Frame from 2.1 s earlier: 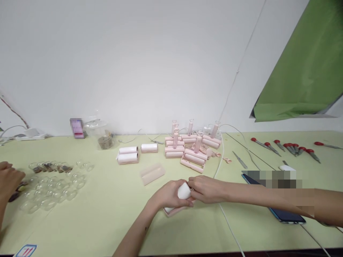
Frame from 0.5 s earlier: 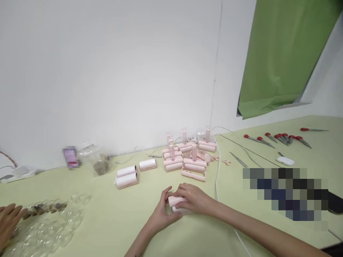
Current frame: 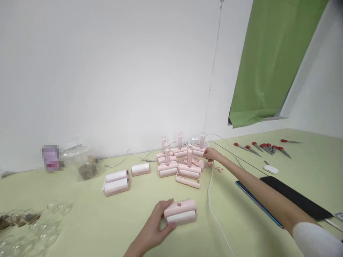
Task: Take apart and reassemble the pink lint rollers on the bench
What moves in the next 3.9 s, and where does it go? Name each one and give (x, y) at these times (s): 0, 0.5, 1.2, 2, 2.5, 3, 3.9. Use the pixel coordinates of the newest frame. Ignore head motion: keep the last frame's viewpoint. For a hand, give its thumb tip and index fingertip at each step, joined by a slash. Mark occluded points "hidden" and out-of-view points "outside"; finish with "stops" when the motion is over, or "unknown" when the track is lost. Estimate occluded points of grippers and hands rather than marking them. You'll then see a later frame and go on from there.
pink roller frame: (180, 207) (181, 208) (181, 209) (181, 210) (179, 211) (186, 211) (187, 212)
translucent pink roller handle: hidden (210, 148) (186, 198) (181, 200) (179, 199) (181, 197) (182, 199)
pink heart-shaped handle cap: (219, 169) (219, 169) (219, 169) (219, 169) (219, 169) (212, 164) (182, 185)
left hand: (172, 226)/(172, 202) (173, 228)/(170, 203) (174, 227)/(172, 205) (176, 229)/(171, 204) (176, 220)/(160, 181) (194, 192)/(185, 198) (190, 201)/(185, 199)
right hand: (200, 151)/(200, 150) (205, 147)/(207, 148) (191, 199)/(184, 198) (178, 202)/(184, 204) (211, 158)/(212, 159) (212, 160)/(211, 161) (177, 189)/(178, 192)

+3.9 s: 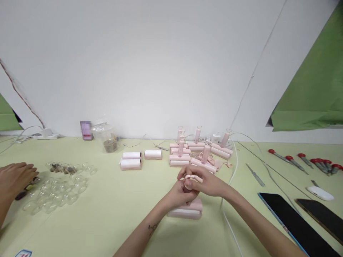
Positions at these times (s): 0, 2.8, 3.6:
white lint roll: (185, 212) (177, 171) (176, 171)
pink roller frame: (190, 205) (175, 165) (175, 165)
translucent pink roller cover: (185, 216) (176, 174) (175, 173)
translucent pink roller handle: (188, 191) (176, 154) (175, 155)
pink heart-shaped handle cap: (190, 178) (176, 145) (176, 146)
blue smartphone: (295, 225) hidden (280, 233)
left hand: (196, 195)/(191, 192) (169, 170)/(159, 160) (170, 171)/(160, 160)

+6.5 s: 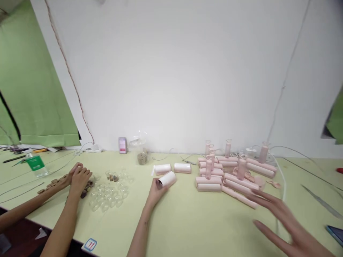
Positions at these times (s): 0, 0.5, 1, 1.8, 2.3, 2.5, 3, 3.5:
white lint roll: (167, 179) (199, 200) (221, 203) (229, 203) (231, 209) (230, 226) (234, 229) (214, 199)
translucent pink roller cover: (169, 184) (192, 200) (206, 194) (186, 199) (182, 194) stops
small pink roller end plug: hidden hidden hidden hidden (222, 197) (209, 190) (220, 199) hidden
left hand: (167, 186)/(161, 180) (199, 179)/(195, 185) (215, 173)/(205, 182) (184, 197)/(173, 187) (226, 198)/(224, 192) (214, 193)/(214, 189) (217, 196)/(224, 197) (206, 189)/(205, 181)

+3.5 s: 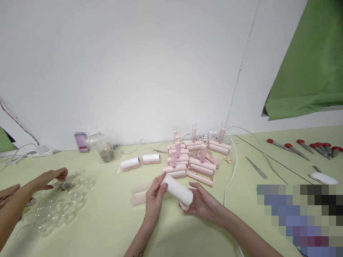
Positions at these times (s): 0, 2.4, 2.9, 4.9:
white lint roll: (177, 190) (171, 197) (177, 201) (180, 222)
pink roller frame: hidden (214, 158) (193, 208) (192, 217)
left hand: (167, 184)/(168, 174) (170, 183)/(174, 184) (175, 187)/(176, 185) (180, 236)/(182, 216)
right hand: (189, 182)/(181, 194) (210, 136)/(209, 137) (194, 187)/(185, 187) (193, 228)/(196, 221)

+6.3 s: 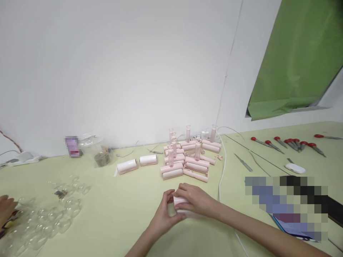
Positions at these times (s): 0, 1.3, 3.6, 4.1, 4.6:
white lint roll: (183, 208) (191, 212) hidden hidden (190, 216)
pink roller frame: (182, 200) (191, 203) hidden hidden (193, 208)
translucent pink roller handle: hidden (197, 191) hidden hidden (190, 196)
pink heart-shaped handle cap: (219, 157) (219, 157) hidden hidden (187, 180)
right hand: (175, 210)/(173, 201) (201, 184)/(195, 180) unknown

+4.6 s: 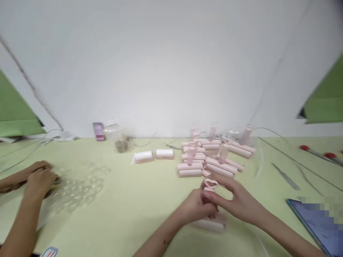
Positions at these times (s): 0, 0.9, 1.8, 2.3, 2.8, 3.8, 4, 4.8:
white lint roll: (209, 224) hidden (217, 234) (218, 228) (181, 193) hidden hidden (171, 169)
translucent pink roller cover: (209, 228) hidden (217, 239) (218, 234) (181, 198) hidden hidden (171, 172)
pink roller frame: (214, 216) hidden (218, 224) (217, 215) (182, 185) hidden hidden (171, 163)
translucent pink roller handle: (209, 201) hidden (205, 203) (210, 191) (186, 173) (163, 153) stops
pink heart-shaped handle cap: (210, 184) (211, 189) (211, 193) (213, 172) (192, 161) (162, 144) stops
white lint roll: (144, 156) (144, 156) (144, 156) (144, 156) (144, 156) (143, 159) (137, 157) (231, 190)
translucent pink roller cover: (144, 160) (144, 160) (144, 160) (144, 160) (144, 160) (143, 164) (139, 162) (219, 183)
right hand: (208, 192)/(206, 190) (197, 199)/(190, 197) (206, 198)/(191, 191) (226, 221)/(214, 210) (189, 199)/(184, 180) (139, 159)/(140, 155) (132, 160)/(133, 153) (240, 175)/(214, 177)

